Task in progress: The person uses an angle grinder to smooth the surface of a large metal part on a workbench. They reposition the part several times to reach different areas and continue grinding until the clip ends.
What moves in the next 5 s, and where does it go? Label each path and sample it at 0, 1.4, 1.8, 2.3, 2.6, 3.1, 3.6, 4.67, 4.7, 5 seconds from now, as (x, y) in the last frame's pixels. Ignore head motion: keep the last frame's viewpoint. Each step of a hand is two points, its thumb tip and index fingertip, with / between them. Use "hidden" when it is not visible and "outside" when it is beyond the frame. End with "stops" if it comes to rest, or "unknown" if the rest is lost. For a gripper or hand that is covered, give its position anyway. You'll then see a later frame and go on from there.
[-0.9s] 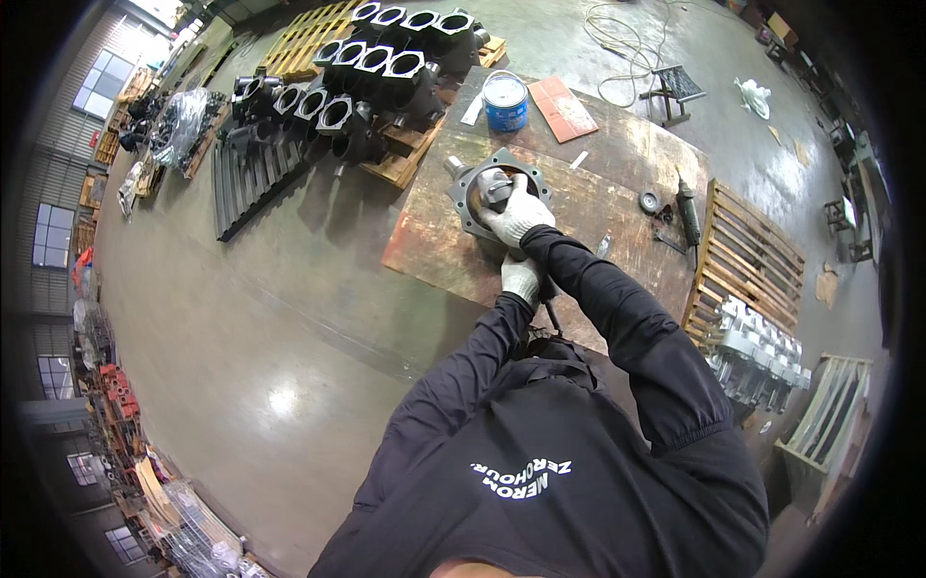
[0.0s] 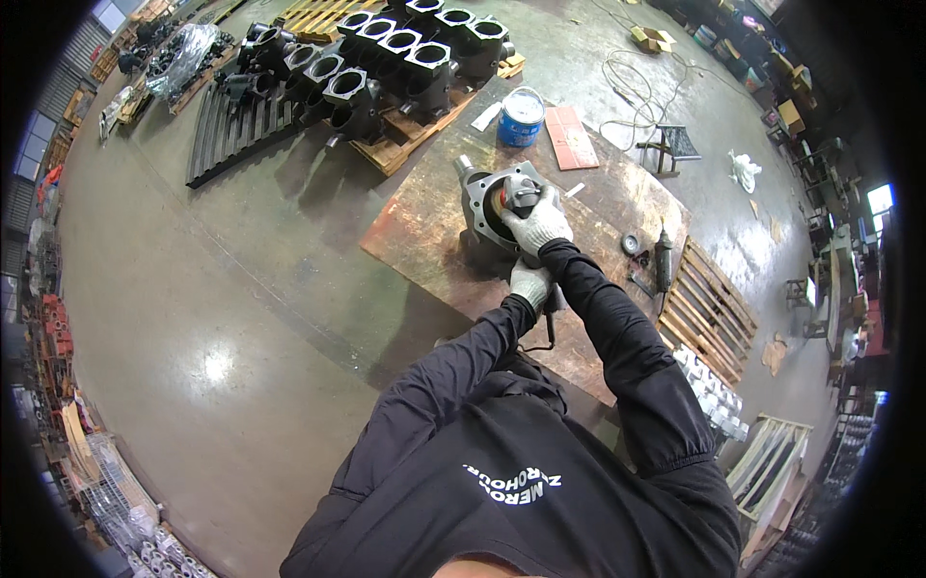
angle grinder with red wire brush: (531, 228) (550, 238) (528, 247) (543, 252) (534, 230) (530, 229) (541, 234) (538, 232) (539, 233) (609, 280)
left hand: (551, 254)/(544, 248) (573, 267)/(566, 257) (556, 280)/(538, 266) (566, 285)/(556, 273) (554, 261)/(547, 251) (553, 256)/(541, 247) (566, 268)/(549, 253) (567, 265)/(551, 254) (569, 265)/(554, 254) (617, 339)/(591, 306)
right hand: (504, 212)/(546, 188) (523, 221)/(566, 203) (499, 230)/(539, 206) (516, 238)/(557, 218) (507, 213)/(548, 192) (500, 212)/(543, 190) (517, 215)/(566, 193) (506, 221)/(552, 193) (506, 222)/(553, 194) (581, 273)/(638, 242)

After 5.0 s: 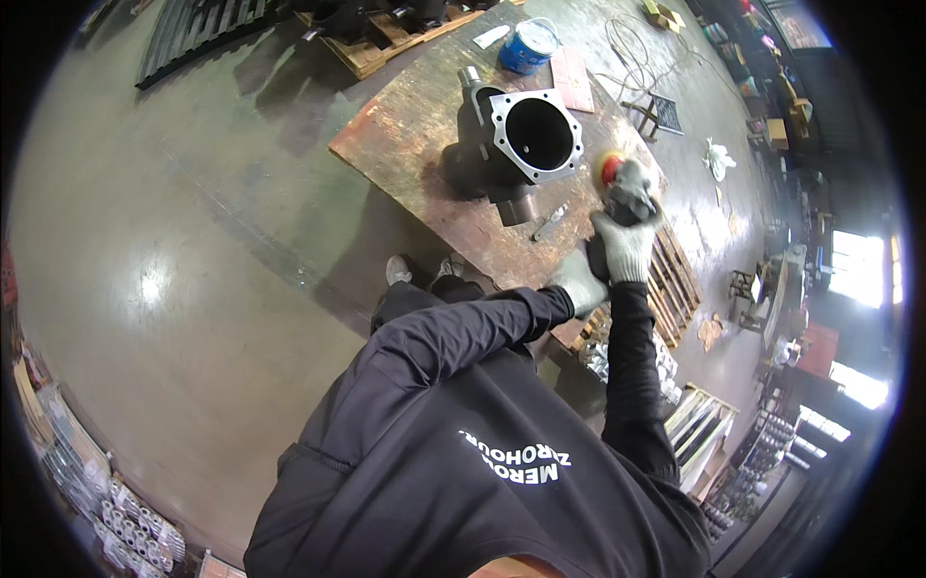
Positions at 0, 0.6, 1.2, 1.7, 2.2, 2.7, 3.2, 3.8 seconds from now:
angle grinder with red wire brush: (615, 227) (615, 303) (592, 285) (584, 284) (571, 273) stops
left hand: (616, 287)/(590, 249) (587, 353)/(580, 330) (597, 289)/(593, 268) (527, 192)/(514, 175) (508, 192)/(507, 175) (544, 203)/(551, 173) (447, 267)/(447, 287) (414, 279)/(405, 280)
right hand: (595, 214)/(651, 199) (601, 311)/(618, 323) (573, 286)/(573, 289) (557, 290)/(576, 303) (543, 288)/(569, 283) (532, 319)/(544, 317) (435, 346)/(422, 356) (405, 346)/(401, 350)

